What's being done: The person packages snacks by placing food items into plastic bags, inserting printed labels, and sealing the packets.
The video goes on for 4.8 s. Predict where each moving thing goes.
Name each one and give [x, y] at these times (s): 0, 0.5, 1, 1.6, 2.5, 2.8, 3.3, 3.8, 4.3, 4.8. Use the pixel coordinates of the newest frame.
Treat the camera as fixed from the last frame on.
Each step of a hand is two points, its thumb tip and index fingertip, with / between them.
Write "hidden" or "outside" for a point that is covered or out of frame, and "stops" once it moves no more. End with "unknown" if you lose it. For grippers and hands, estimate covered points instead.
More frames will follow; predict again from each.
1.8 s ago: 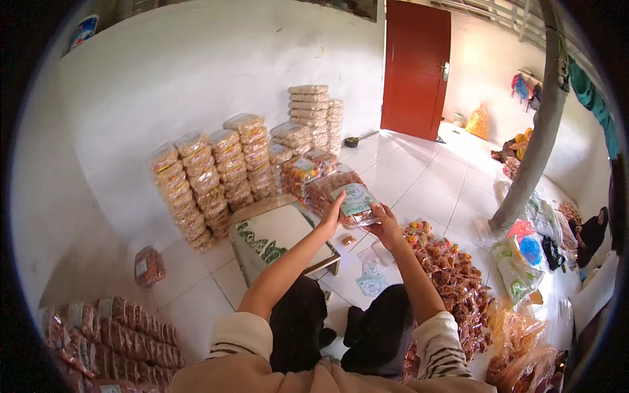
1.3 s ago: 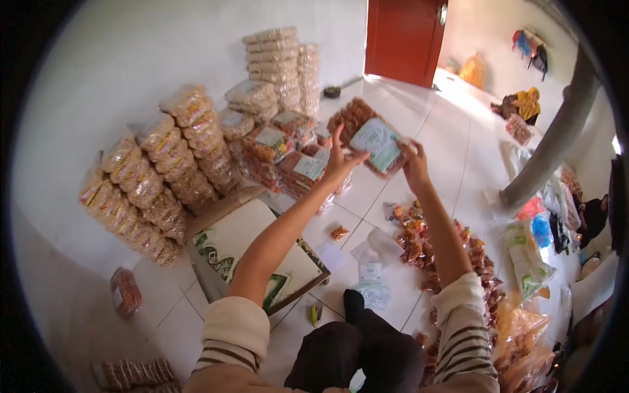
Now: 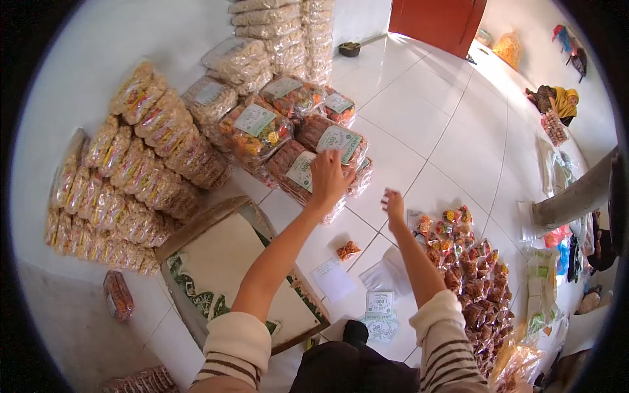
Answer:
clear plastic bag: hidden hidden hidden [398, 274] [405, 297] [448, 273] [383, 318] [340, 307] [288, 314] [230, 371]
left hand: [354, 170]/[341, 150] [334, 261]/[332, 255] [373, 330]/[372, 320] [388, 287]/[386, 270] [416, 280]/[409, 281] [418, 288]/[415, 284] [386, 340]/[375, 341] [313, 307]/[318, 309] outside outside
right hand: [387, 189]/[384, 190] [423, 276]/[418, 274] [421, 362]/[420, 361] [401, 293]/[405, 279] [417, 292]/[429, 281] [440, 297]/[461, 281] [400, 323]/[403, 319] [404, 302]/[424, 294] [373, 319]/[349, 292] [254, 387]/[250, 381]

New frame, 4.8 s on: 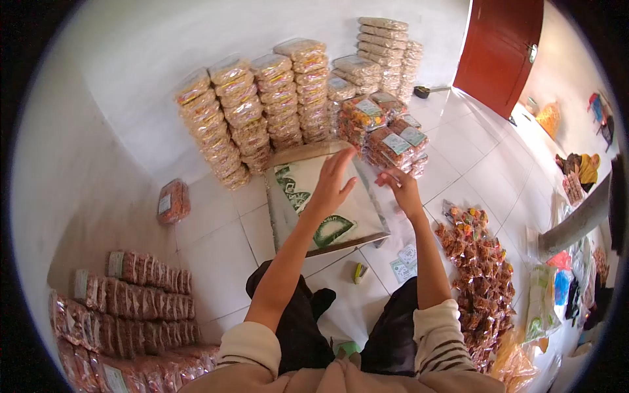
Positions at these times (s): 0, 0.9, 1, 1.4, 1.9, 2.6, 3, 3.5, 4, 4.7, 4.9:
clear plastic bag: [359, 185] [352, 207] [354, 201] [348, 129] [335, 197] [333, 202] stops
bunch of small brown snack packets: hidden hidden hidden hidden hidden hidden hidden hidden [482, 305] [478, 249] [461, 224]
left hand: [355, 177]/[349, 151] [360, 188]/[346, 184] [342, 180]/[335, 179] [318, 166]/[331, 158] [320, 220]/[329, 211] [424, 239]/[427, 228] [482, 295]/[486, 288] [482, 305]/[490, 297] [483, 303]/[482, 293] [480, 240]/[481, 242] [455, 216]/[458, 212]
right hand: [386, 175]/[383, 174] [378, 185]/[377, 184] [381, 179]/[378, 178] [377, 172]/[371, 163] [360, 224]/[350, 215] [440, 240]/[443, 232] [488, 313]/[490, 310] [470, 322]/[483, 317] [488, 315]/[489, 311] [487, 250]/[486, 243] [453, 227]/[464, 213]

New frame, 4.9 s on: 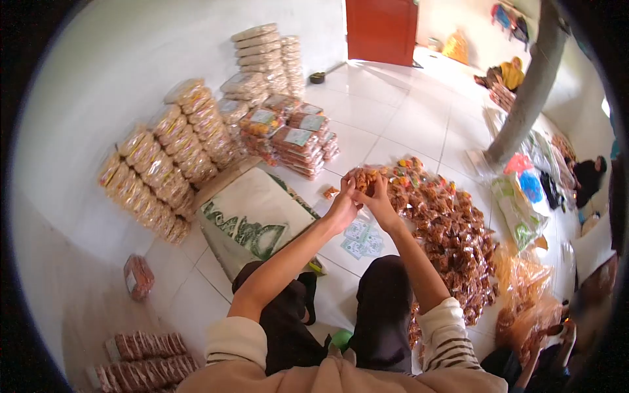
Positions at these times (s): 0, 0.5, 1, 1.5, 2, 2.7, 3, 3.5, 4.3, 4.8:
clear plastic bag: [260, 213] [260, 213] [260, 213] [265, 220] [267, 215] [263, 214] [272, 216] [280, 222] [267, 238] [271, 242]
bunch of small brown snack packets: [365, 181] [291, 207] [288, 216] [293, 225] [285, 232] [278, 235] [281, 229] [277, 229] [269, 230] [265, 224]
left hand: [353, 177]/[359, 172] [279, 197]/[278, 186] [261, 219]/[255, 213] [265, 237]/[262, 238] [265, 225]/[265, 223] [268, 225]/[253, 225] [275, 224]/[263, 216] [277, 232]/[261, 217] [260, 234]/[257, 239] [266, 244]/[260, 239]
right hand: [354, 188]/[365, 169] [278, 221]/[284, 194] [281, 223]/[287, 205] [285, 230]/[293, 216] [279, 235]/[284, 222] [275, 229]/[272, 227] [279, 231]/[281, 216] [271, 233]/[274, 217] [264, 229]/[266, 220] [260, 227]/[262, 212]

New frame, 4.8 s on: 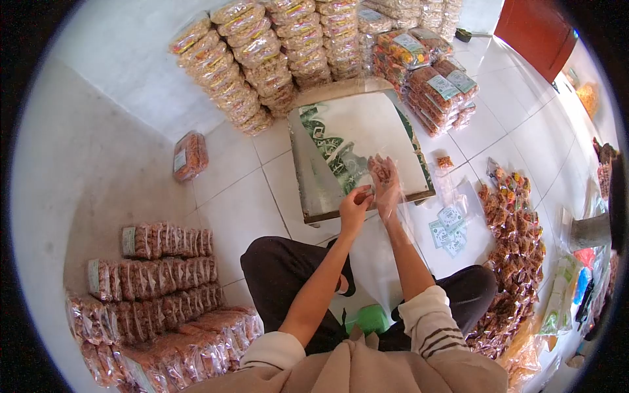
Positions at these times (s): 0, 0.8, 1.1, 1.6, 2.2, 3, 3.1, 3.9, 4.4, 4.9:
clear plastic bag: [374, 192] [377, 193] [378, 188] [375, 179] [374, 178] [373, 164] stops
bunch of small brown snack packets: [380, 171] [375, 166] [377, 162] [376, 161] [365, 150] [374, 145] stops
bunch of small brown snack packets: hidden hidden hidden hidden hidden [490, 272] [489, 273] [512, 274] [489, 214] [372, 198]
left hand: [372, 196]/[366, 185] [366, 162]/[363, 166] [366, 162]/[363, 164] [371, 167]/[368, 168] [362, 157]/[353, 149] [480, 278]/[488, 270] [483, 281]/[491, 270] [503, 278]/[510, 263] [499, 220]/[494, 200] [375, 201]/[384, 191]
right hand: [377, 173]/[387, 156] [368, 173]/[379, 159] [372, 185]/[388, 167] [377, 169]/[385, 165] [410, 247]/[405, 233] [483, 301]/[489, 298] [481, 296]/[490, 294] [513, 288]/[515, 281] [482, 236]/[495, 225] [371, 215]/[386, 195]

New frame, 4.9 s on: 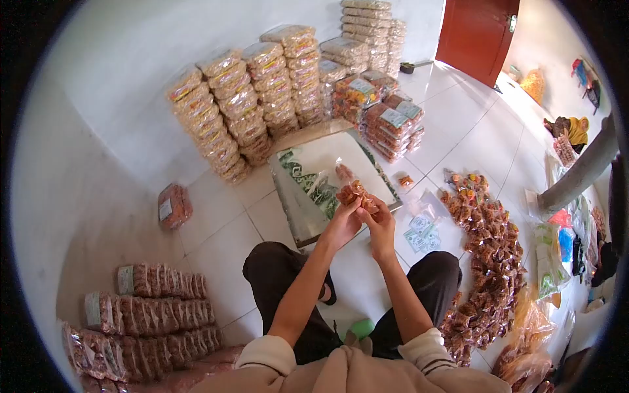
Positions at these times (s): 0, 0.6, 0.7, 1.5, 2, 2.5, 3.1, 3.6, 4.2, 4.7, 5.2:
clear plastic bag: [344, 183] [344, 183] [344, 183] [344, 183] [344, 183] [344, 183] [348, 198] stops
bunch of small brown snack packets: [357, 197] [370, 198] [372, 199] [366, 212] [372, 218] [435, 233] [408, 229] [393, 238] [382, 237] [379, 228] [372, 236]
left hand: [360, 198]/[364, 193] [373, 205]/[379, 190] [372, 204]/[383, 193] [353, 188]/[358, 185] [361, 198]/[368, 204] [404, 233]/[394, 220] [378, 231]/[376, 230] [366, 238]/[365, 236] [363, 230]/[358, 230] [364, 224]/[362, 223] [367, 226]/[364, 223]
right hand: [358, 210]/[366, 195] [378, 214]/[386, 196] [376, 215]/[384, 199] [360, 226]/[375, 201] [371, 230]/[382, 210] [432, 232]/[438, 228] [405, 232]/[414, 226] [389, 242]/[399, 235] [379, 242]/[390, 232] [378, 231]/[382, 226] [371, 233]/[367, 230]

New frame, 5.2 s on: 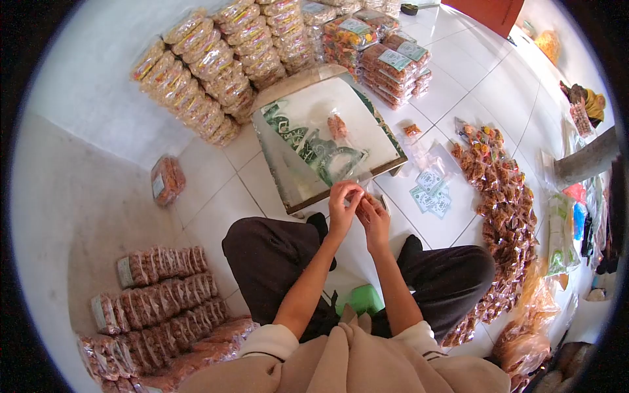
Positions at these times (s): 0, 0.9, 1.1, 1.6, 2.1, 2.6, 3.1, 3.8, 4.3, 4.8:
clear plastic bag: [344, 155] [340, 161] [345, 164] [350, 159] [351, 159] [354, 161] [359, 163] [364, 158] [362, 152] [362, 153]
bunch of small brown snack packets: [338, 128] [334, 137] [338, 138] [344, 137] [344, 139] [348, 135] [349, 135] [354, 129] [359, 128] [359, 131]
bunch of small brown snack packets: [368, 203] [345, 168] [342, 166] [345, 143] [342, 140] [345, 139] [349, 140] [347, 138] [351, 135] [353, 137]
left hand: [361, 192]/[358, 190] [358, 200]/[355, 197] [315, 162]/[314, 159] [326, 137]/[329, 139] [328, 141]/[331, 145] [333, 129]/[324, 133] [345, 132]/[326, 132] [347, 150]/[334, 136] [347, 150]/[339, 127] [344, 145]/[334, 138]
right hand: [367, 201]/[363, 196] [342, 174]/[356, 159] [341, 171]/[352, 160] [347, 148]/[343, 142] [338, 135]/[339, 126] [341, 150]/[352, 138] [343, 152]/[345, 144] [355, 142]/[357, 135] [359, 127]/[355, 127] [358, 138]/[360, 140]

